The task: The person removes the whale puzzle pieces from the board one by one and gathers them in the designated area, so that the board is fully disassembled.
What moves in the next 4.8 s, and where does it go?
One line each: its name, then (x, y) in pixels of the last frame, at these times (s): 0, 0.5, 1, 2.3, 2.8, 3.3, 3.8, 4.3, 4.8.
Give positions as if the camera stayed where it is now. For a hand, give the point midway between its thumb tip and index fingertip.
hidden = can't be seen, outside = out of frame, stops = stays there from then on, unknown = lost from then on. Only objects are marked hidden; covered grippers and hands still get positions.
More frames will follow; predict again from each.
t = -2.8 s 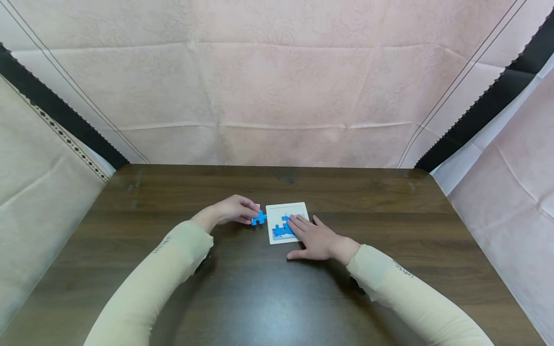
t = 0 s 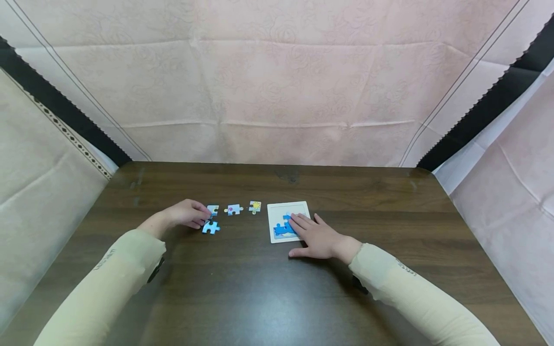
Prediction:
blue cross-shaped puzzle piece: (287, 219) (287, 219) (287, 219) (287, 219) (290, 219) (290, 219) (290, 218) (286, 208) (267, 206)
left hand: (209, 216) (217, 211) (253, 208) (284, 212) (288, 214) (287, 214) (287, 214) (283, 203) (263, 199)

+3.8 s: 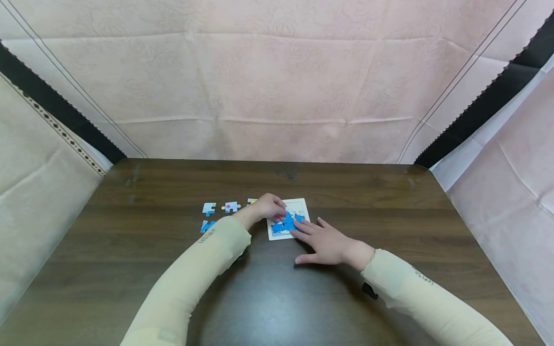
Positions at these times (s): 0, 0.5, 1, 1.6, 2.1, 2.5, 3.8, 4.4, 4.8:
blue cross-shaped puzzle piece: (288, 215) (284, 206) (265, 203) (247, 208) (238, 216) (233, 222) stops
left hand: (285, 212) (280, 201) (261, 196) (243, 201) (235, 208) (229, 213) (227, 212) (256, 205) (275, 206)

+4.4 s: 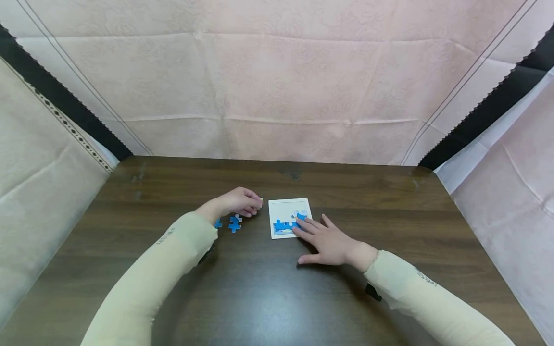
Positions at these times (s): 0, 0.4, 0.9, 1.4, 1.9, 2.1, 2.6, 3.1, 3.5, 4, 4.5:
blue and white whale-head puzzle piece: (301, 215) (301, 215) (301, 215) (301, 215) (301, 216) (301, 215) (292, 208) (279, 206) (268, 206) (258, 210) (256, 217)
left hand: (260, 204) (279, 205) (288, 207) (293, 210) (298, 213) (298, 211) (286, 203) (274, 202) (263, 201) (252, 205) (250, 212)

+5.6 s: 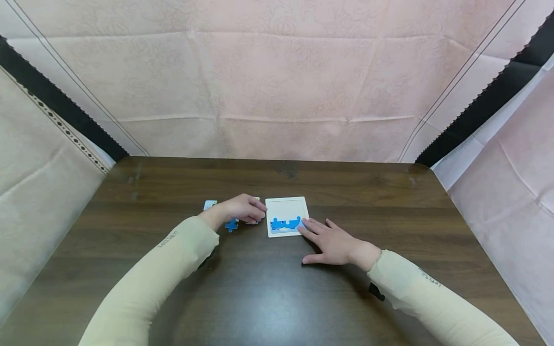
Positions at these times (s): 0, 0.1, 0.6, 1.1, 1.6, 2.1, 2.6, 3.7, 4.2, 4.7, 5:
blue whale-body corner puzzle piece: (275, 225) (275, 225) (275, 225) (277, 225) (277, 225) (277, 225) (277, 228) (259, 218) (240, 220) (226, 224) (215, 230)
left hand: (264, 214) (268, 215) (276, 214) (276, 213) (277, 216) (277, 217) (275, 220) (256, 213) (237, 213) (221, 219) (212, 224)

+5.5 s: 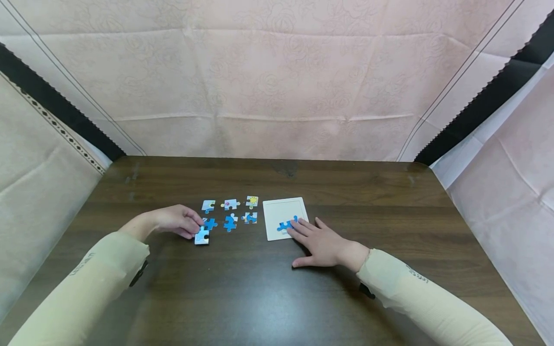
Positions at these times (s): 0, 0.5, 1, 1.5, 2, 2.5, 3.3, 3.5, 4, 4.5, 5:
left hand: (200, 229) (200, 231) (211, 221) (240, 215) (261, 214) (273, 215) (279, 214) (281, 214) (285, 218) (285, 218) (274, 212)

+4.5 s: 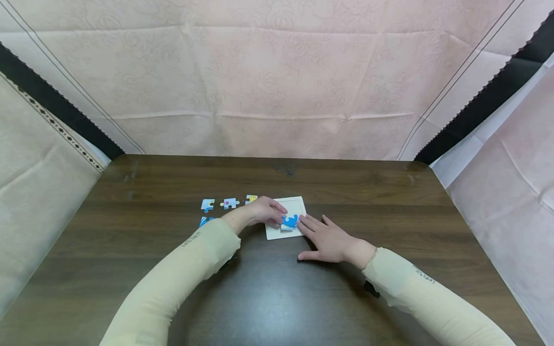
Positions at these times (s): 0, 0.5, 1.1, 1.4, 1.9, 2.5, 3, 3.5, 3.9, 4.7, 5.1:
blue whale-belly edge puzzle piece: (288, 222) (278, 217) (260, 217) (253, 219) (243, 225) (230, 236) (229, 240) (229, 240) (229, 240) hidden hidden
left hand: (284, 218) (273, 211) (256, 210) (249, 211) (238, 217) (227, 226) (225, 227) (241, 220) (266, 215) (290, 212) (291, 211)

